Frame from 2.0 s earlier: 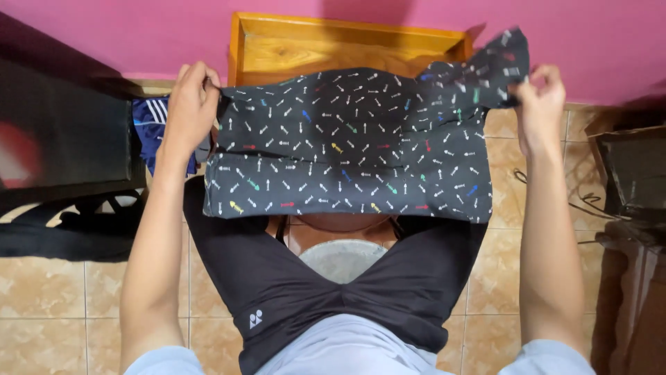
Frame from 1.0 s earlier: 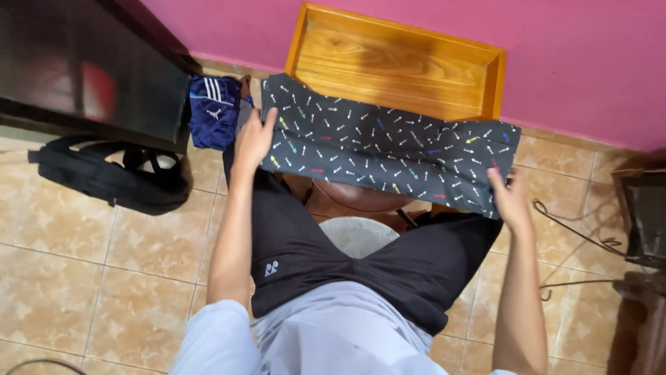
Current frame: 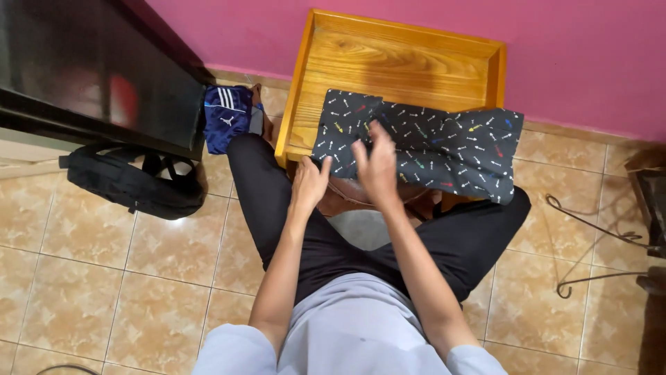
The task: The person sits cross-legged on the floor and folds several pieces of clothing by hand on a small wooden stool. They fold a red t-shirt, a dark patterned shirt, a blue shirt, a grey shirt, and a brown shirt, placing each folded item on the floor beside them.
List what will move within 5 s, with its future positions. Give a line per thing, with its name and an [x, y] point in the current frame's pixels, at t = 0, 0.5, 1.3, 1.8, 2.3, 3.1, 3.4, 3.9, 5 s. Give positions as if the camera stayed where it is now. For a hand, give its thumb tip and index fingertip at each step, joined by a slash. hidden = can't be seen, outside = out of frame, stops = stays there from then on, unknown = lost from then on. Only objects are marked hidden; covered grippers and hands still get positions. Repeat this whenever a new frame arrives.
dark arrow-patterned shirt: [418, 146] [423, 146] [439, 150] [407, 141] [416, 139] [414, 138] [415, 139] [416, 139] [518, 135]
left hand: [329, 157]/[311, 161] [365, 160]/[359, 164] [382, 177]/[376, 182] [382, 163]/[381, 163] [396, 188]/[404, 176] [409, 190]/[404, 181] [404, 187]/[406, 181] [403, 186]/[414, 180] [232, 124]/[232, 120]
right hand: [356, 146]/[372, 124] [342, 186]/[364, 160] [399, 193]/[433, 193] [382, 185]/[386, 162] [414, 198]/[441, 169] [448, 163]/[458, 162] [461, 166]/[472, 160] [417, 199]/[435, 161] [531, 184]/[533, 179]

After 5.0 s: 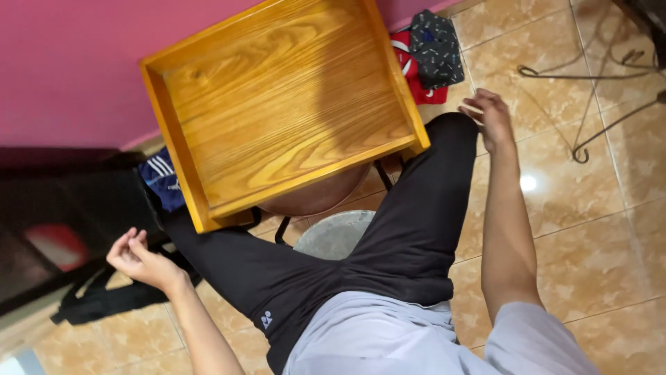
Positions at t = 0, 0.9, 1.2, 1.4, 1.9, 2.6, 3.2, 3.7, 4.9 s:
blue shorts with white stripes: [162, 179] [162, 179] [162, 179] [168, 199] [154, 198] [106, 215] [21, 293] outside [277, 150]
left hand: [131, 241]/[127, 239] [204, 218]/[205, 218] [214, 205]/[212, 203] [213, 196]/[211, 191] [186, 200]/[180, 195] [109, 217]/[116, 214] outside outside [192, 212]/[198, 189]
right hand: [474, 97]/[476, 88] [239, 171]/[237, 157] [232, 165]/[234, 150] [228, 163]/[232, 147] [231, 163]/[236, 146] [236, 164]/[240, 147] [179, 208]/[168, 196] [109, 161]/[126, 185] [385, 98]/[381, 88]

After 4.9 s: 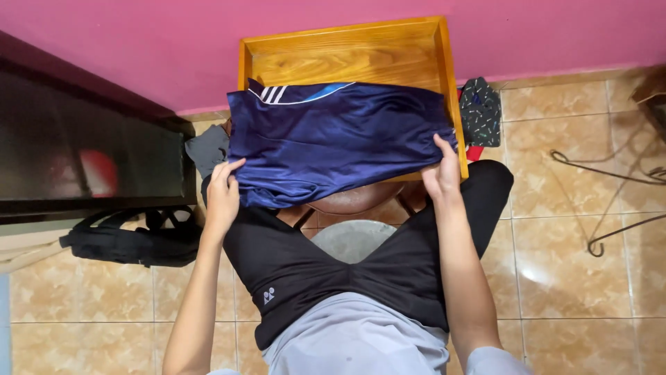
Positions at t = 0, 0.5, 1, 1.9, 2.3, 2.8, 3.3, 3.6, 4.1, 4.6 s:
blue shorts with white stripes: [335, 140] [374, 125] [375, 126] [364, 122] [368, 100] [357, 113] [352, 128] [354, 132] [311, 129] [307, 127]
left hand: [231, 178]/[245, 159] [252, 182]/[260, 160] [286, 98]/[276, 70] [270, 113]/[262, 91] [288, 131]/[280, 110] [280, 169]/[284, 166] [293, 188]/[295, 182] [325, 199]/[318, 167] [341, 152]/[335, 138] [353, 154]/[338, 148]
right hand: [434, 131]/[432, 123] [466, 119]/[473, 110] [479, 120]/[465, 110] [473, 117]/[476, 103] [459, 122]/[470, 106] [465, 126]/[472, 111] [469, 129]/[473, 113] [465, 128]/[473, 112] [346, 140]/[380, 94] [367, 111]/[365, 86]

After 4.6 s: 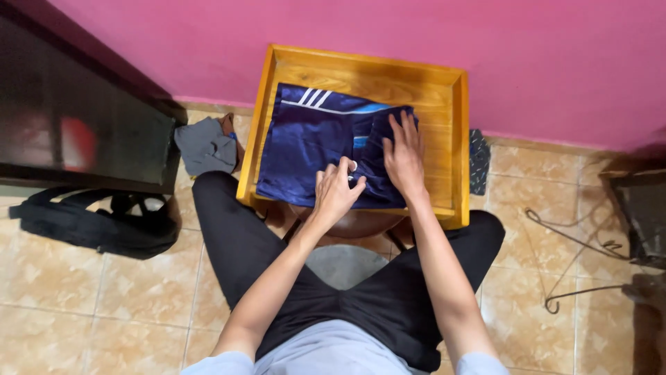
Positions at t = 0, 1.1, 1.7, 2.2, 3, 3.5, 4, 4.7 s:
blue shorts with white stripes: [335, 146] [337, 148] [315, 141] [289, 141] [304, 145] [312, 144] [390, 159] [549, 159]
left hand: [366, 179]/[352, 170] [369, 140]/[361, 131] [367, 187]/[346, 169] [285, 178]/[279, 176] [275, 197]/[288, 187] [280, 192]/[287, 185] [412, 159]/[426, 133] [331, 182]/[328, 169]
right hand: [387, 140]/[390, 116] [400, 142]/[419, 136] [352, 115]/[373, 107] [292, 184]/[297, 157] [292, 218]/[295, 181] [287, 214]/[296, 173] [391, 160]/[391, 151] [571, 163]/[578, 160]

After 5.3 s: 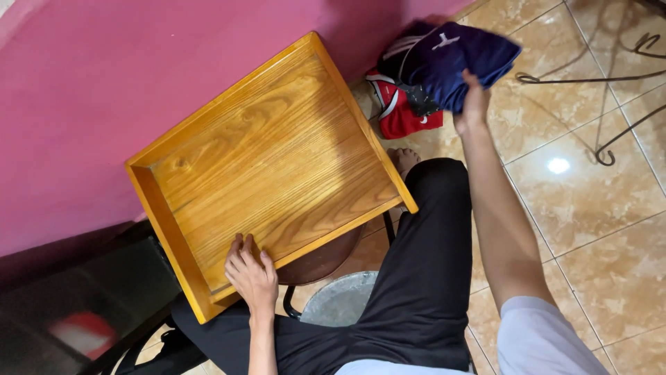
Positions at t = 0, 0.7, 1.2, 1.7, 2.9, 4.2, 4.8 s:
blue shorts with white stripes: [450, 63] [428, 84] stops
grey shirt: [178, 258] [178, 258] [178, 258] hidden outside outside outside
left hand: [259, 251]/[248, 236] [145, 332]/[146, 321] [193, 308]/[191, 305] [227, 267]/[230, 267] outside outside outside
right hand: [462, 71]/[465, 64] [277, 259]/[283, 252] unknown

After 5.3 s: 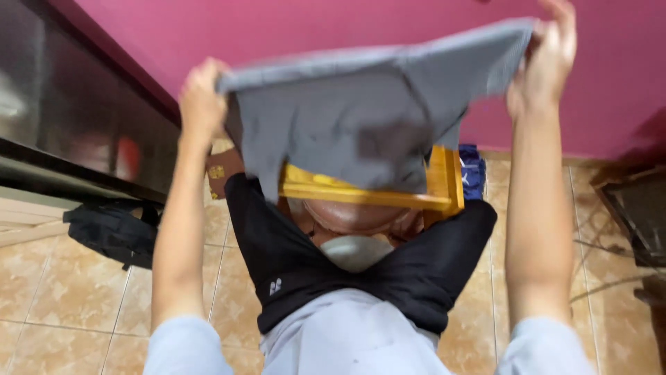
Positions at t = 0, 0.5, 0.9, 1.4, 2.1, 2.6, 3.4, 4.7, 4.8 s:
grey shirt: [359, 117] [390, 124] [363, 165] [361, 167] [363, 141] [364, 139] [369, 140] [373, 145] [372, 145]
left hand: [220, 85]/[228, 75] [206, 150]/[212, 142] [258, 232]/[264, 225] [258, 234]/[266, 230] [252, 145]/[253, 142] [268, 155]/[262, 156] [274, 156]/[270, 147] [414, 165]/[410, 148] [413, 164]/[413, 152]

